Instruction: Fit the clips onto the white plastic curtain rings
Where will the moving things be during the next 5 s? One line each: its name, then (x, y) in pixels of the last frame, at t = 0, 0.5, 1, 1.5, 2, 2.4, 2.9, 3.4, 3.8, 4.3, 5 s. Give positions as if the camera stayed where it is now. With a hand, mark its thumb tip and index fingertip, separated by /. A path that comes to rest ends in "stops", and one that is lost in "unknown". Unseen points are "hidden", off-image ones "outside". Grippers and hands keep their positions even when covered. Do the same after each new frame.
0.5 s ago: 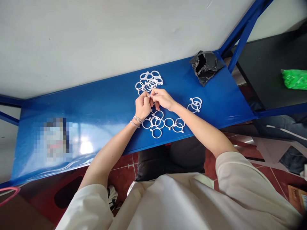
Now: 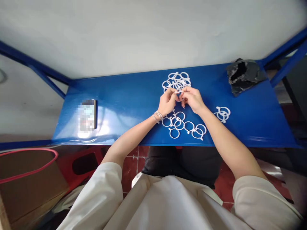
white plastic curtain ring: (179, 93) (177, 94) (175, 97) (176, 95) (177, 95) (180, 94) (180, 96) (179, 97) (181, 93) (176, 93) (167, 89)
white plastic curtain ring: (223, 114) (223, 114) (223, 114) (223, 114) (223, 114) (223, 114) (223, 114) (223, 114) (223, 114) (223, 114) (219, 100)
left hand: (173, 92)/(174, 93) (177, 90)/(177, 93) (175, 88)/(173, 94) (176, 89)/(172, 94) (176, 93)/(174, 90) (179, 93)/(174, 93) (179, 94)/(174, 96) (179, 93)/(174, 96) (179, 93)/(174, 95) (179, 92)/(172, 93) (166, 86)/(164, 86)
right hand: (178, 96)/(179, 94) (179, 96)/(180, 93) (173, 94)/(177, 93) (173, 92)/(176, 92) (176, 90)/(176, 91) (175, 90)/(176, 93) (175, 88)/(175, 91) (173, 101)/(173, 95) (175, 99)/(174, 92) (192, 91)/(195, 86) (206, 94)/(208, 96)

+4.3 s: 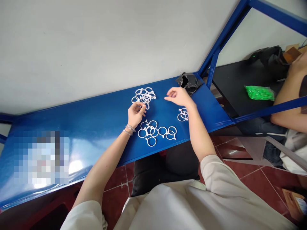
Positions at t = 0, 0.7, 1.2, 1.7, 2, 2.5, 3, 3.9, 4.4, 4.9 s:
white plastic curtain ring: (146, 106) (138, 104) (138, 105) (137, 105) (137, 105) (137, 105) (137, 105) (137, 105) (137, 105) hidden
white plastic curtain ring: (184, 114) (179, 105) (157, 112) (153, 112) (152, 113) (153, 113) (152, 112) (152, 112) (150, 111) (147, 108)
left hand: (148, 105)/(143, 106) (136, 101)/(135, 102) (146, 107)/(143, 106) (151, 111)/(150, 112) (150, 111)/(151, 112) (151, 112)/(151, 112) (152, 111)/(151, 112) (150, 112)/(149, 113) (150, 115)/(147, 115) (153, 111)/(148, 112)
right hand: (159, 102)/(161, 98) (170, 102)/(173, 103) (148, 106)/(153, 108) (151, 109)/(149, 108) (152, 110)/(149, 110) (152, 111)/(150, 111) (151, 109)/(148, 110) (152, 108)/(150, 108) (150, 109)/(149, 107) (149, 118)/(145, 101)

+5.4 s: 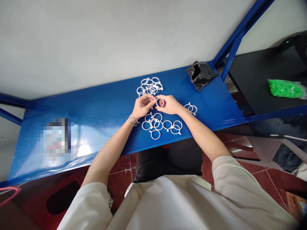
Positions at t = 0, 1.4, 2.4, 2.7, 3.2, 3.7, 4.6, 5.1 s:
white plastic curtain ring: (160, 103) (160, 103) (156, 104) (156, 104) (156, 102) (157, 102) (147, 100) (141, 97)
left hand: (158, 101)/(155, 100) (158, 101)/(155, 102) (155, 101)/(153, 102) (154, 101)/(154, 102) (155, 98)/(155, 99) (155, 98)/(155, 98) (147, 93)/(146, 94) (145, 94)/(144, 94)
right hand: (156, 107)/(153, 101) (154, 106)/(162, 106) (154, 102)/(156, 106) (154, 102)/(159, 107) (156, 98)/(158, 102) (157, 97)/(158, 101) (153, 109)/(156, 106) (155, 112)/(157, 112)

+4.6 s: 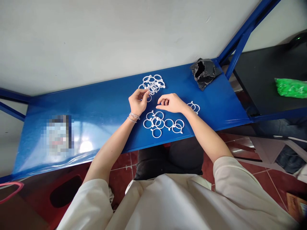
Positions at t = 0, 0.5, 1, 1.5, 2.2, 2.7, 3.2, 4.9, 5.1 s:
white plastic curtain ring: (148, 98) (143, 95) (142, 100) stops
white plastic curtain ring: (159, 116) (160, 113) (159, 99) (157, 100) (157, 101) (157, 101) (160, 101) (158, 102) (161, 103)
left hand: (149, 91)/(148, 92) (147, 92)/(146, 91) (153, 95)/(154, 94) (155, 98)/(155, 98) (157, 103)/(158, 100) (157, 102)/(158, 101) (158, 100)/(159, 99) (159, 100)/(159, 100) (160, 101)/(161, 101)
right hand: (155, 108)/(157, 105) (157, 110)/(158, 110) (158, 98)/(162, 97) (156, 101)/(161, 99) (154, 99)/(162, 104) (154, 99)/(166, 102) (156, 98)/(160, 98) unknown

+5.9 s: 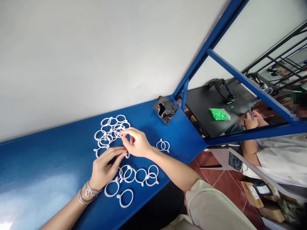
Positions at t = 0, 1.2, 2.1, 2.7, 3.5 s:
white plastic curtain ring: (127, 154) (127, 157) (121, 152) stops
left hand: (124, 154)/(127, 153) (121, 154)/(124, 158) (118, 152)/(119, 148) stops
right hand: (121, 139)/(118, 136) (118, 144)/(116, 144) (112, 146)/(122, 151) (113, 148)/(118, 152) (117, 154)/(122, 153)

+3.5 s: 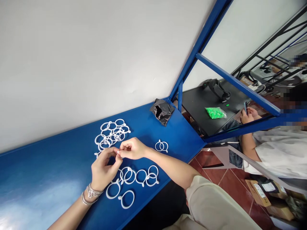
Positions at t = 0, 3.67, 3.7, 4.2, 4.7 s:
white plastic curtain ring: (120, 154) (117, 148) (118, 149) (122, 145) (116, 147)
left hand: (119, 154)/(118, 152) (89, 195)/(96, 197) (89, 195)/(96, 197) (121, 149)/(123, 147) (114, 147)/(115, 143)
right hand: (117, 156)/(122, 155) (120, 149)/(122, 149) (120, 149)/(122, 149) (123, 147)/(126, 149) (114, 148)/(116, 143)

